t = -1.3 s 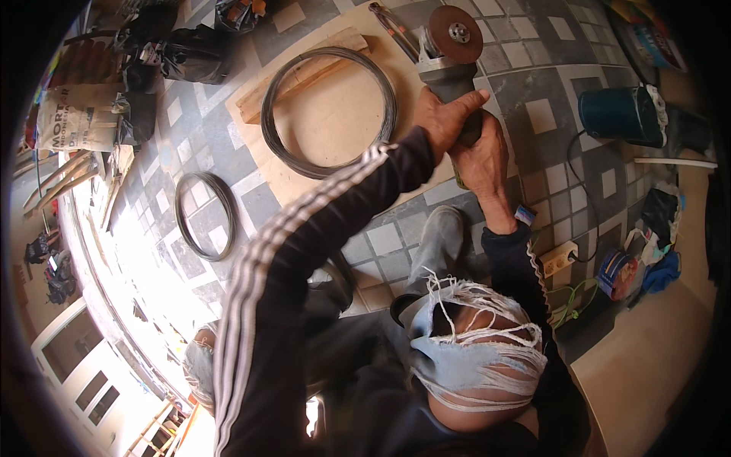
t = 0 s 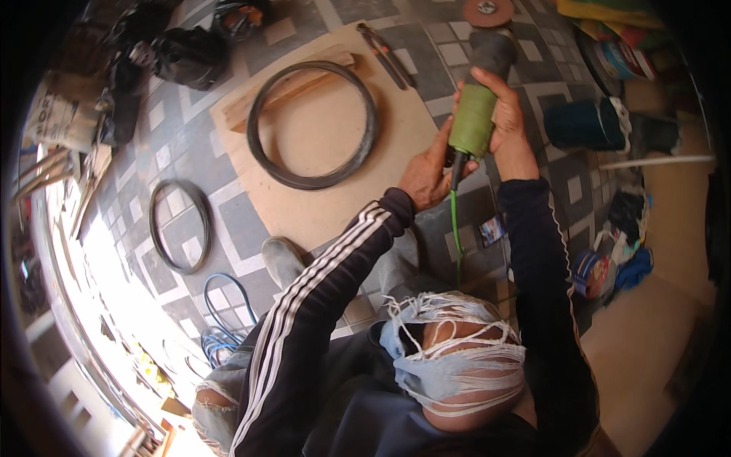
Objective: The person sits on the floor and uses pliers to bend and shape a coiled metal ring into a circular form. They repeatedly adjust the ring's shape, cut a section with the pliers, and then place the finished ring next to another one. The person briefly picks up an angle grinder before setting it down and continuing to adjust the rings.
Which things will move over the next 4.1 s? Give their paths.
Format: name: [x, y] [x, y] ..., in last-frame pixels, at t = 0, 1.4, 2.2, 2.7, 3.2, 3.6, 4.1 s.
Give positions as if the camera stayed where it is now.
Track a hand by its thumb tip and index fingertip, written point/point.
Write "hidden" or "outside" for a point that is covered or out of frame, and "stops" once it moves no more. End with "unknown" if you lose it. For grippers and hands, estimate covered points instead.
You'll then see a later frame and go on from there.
green angle grinder: [481, 91] [452, 99] [448, 83] [461, 68] stops
left hand: [473, 167]/[449, 117] [432, 149]/[429, 150] [453, 135]/[428, 121] [423, 146]/[417, 129] [430, 136]/[422, 117] [325, 108]/[313, 98] [274, 134]/[256, 142]
right hand: [476, 70]/[464, 79] [430, 92]/[433, 97] [429, 85]/[440, 87] [446, 76]/[471, 71] [472, 101]/[494, 92] [456, 164]/[464, 153] [395, 104]/[409, 85]

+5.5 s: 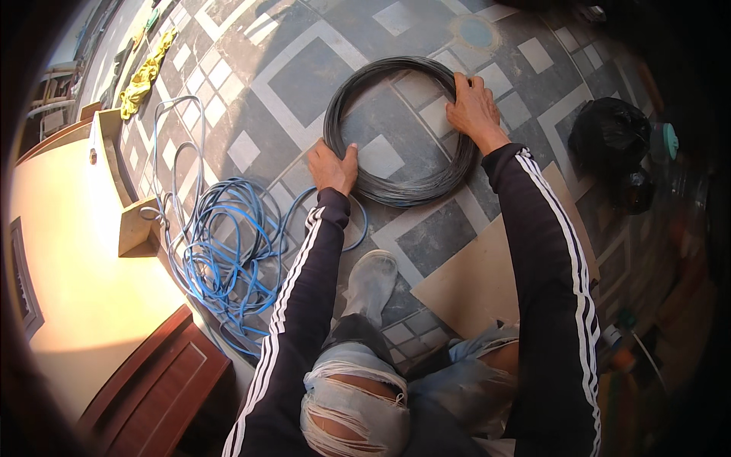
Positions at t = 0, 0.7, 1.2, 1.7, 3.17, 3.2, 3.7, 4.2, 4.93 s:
large coil of dark wire: [401, 133] [414, 145] [586, 423] hidden outside outside [683, 346] hidden hidden
smaller coil of dark wire: [400, 128] [422, 148] hidden hidden outside outside hidden hidden hidden
left hand: [350, 147]/[323, 140] [369, 139]/[350, 139] unknown
right hand: [457, 100]/[459, 82] [483, 161]/[504, 140] unknown

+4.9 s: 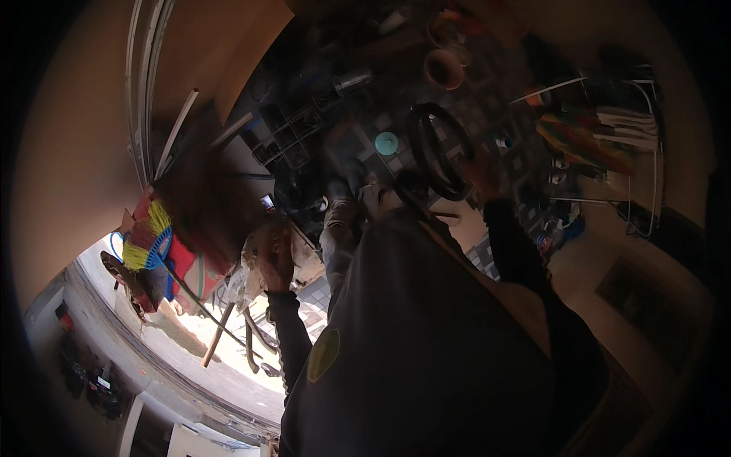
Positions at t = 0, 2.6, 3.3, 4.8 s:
large coil of dark wire: [441, 151] [366, 21] [366, 21] hidden
smaller coil of dark wire: [436, 153] [367, 16] hidden hidden
right hand: [458, 158]/[466, 149] [417, 185]/[414, 195] [361, 267]/[355, 268] [372, 233]/[374, 229]

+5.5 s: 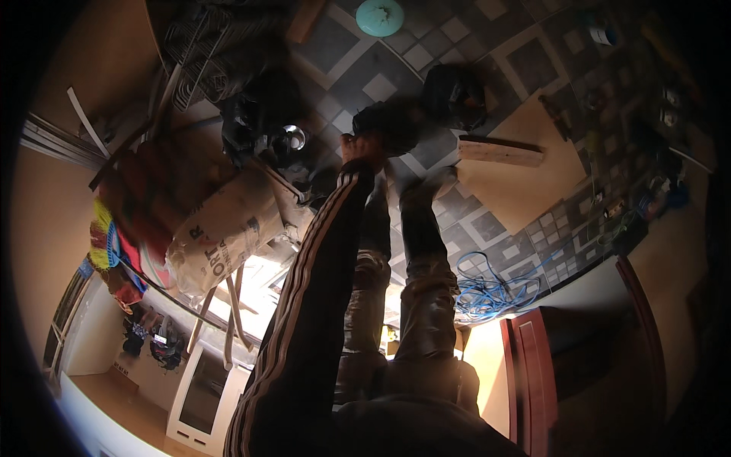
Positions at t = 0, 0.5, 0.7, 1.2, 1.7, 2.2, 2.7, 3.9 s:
black plastic bag: [386, 126] [294, 90] [301, 88] [294, 91] stops
black plastic bag with orange contents: [455, 96] [455, 96] [455, 96] [455, 96] [452, 99] [442, 95] [380, 80] [309, 137]
left hand: [376, 149]/[377, 142] [293, 113]/[288, 103] [290, 105]/[284, 93] [377, 253]/[375, 230] [379, 264]/[381, 244] [384, 256]/[385, 237] [389, 241]/[379, 222] [394, 248]/[380, 220]
right hand: [445, 323]/[446, 312] [447, 366]/[448, 359] [454, 359]/[450, 354] [484, 231]/[495, 217] [479, 121]/[473, 103] [463, 126]/[469, 125] [405, 114]/[414, 114] [313, 155]/[318, 161]

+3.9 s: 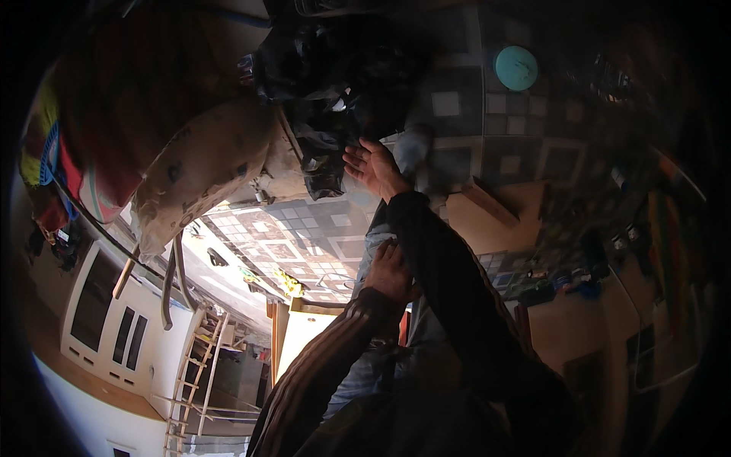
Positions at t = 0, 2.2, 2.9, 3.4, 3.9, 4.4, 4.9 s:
right hand: [363, 139]/[359, 143] [385, 339]/[387, 334] [387, 375]/[386, 361] [421, 386]/[419, 378] [423, 377]/[423, 371] [454, 373]/[452, 367] [516, 369]/[515, 365]

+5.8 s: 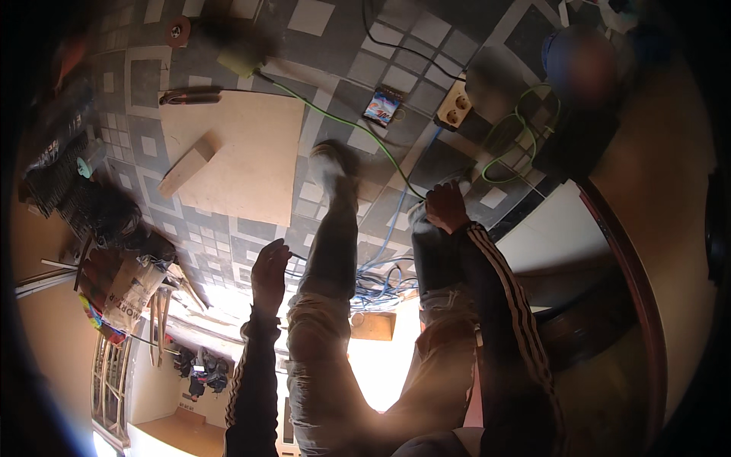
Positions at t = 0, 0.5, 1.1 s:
green power cord: [418, 194] [434, 234] [391, 274]
left hand: [283, 255]/[283, 243] [375, 197]/[389, 205] [265, 217]/[276, 215]
right hand: [428, 206]/[432, 203] [458, 239]/[461, 232] [523, 313]/[530, 315]

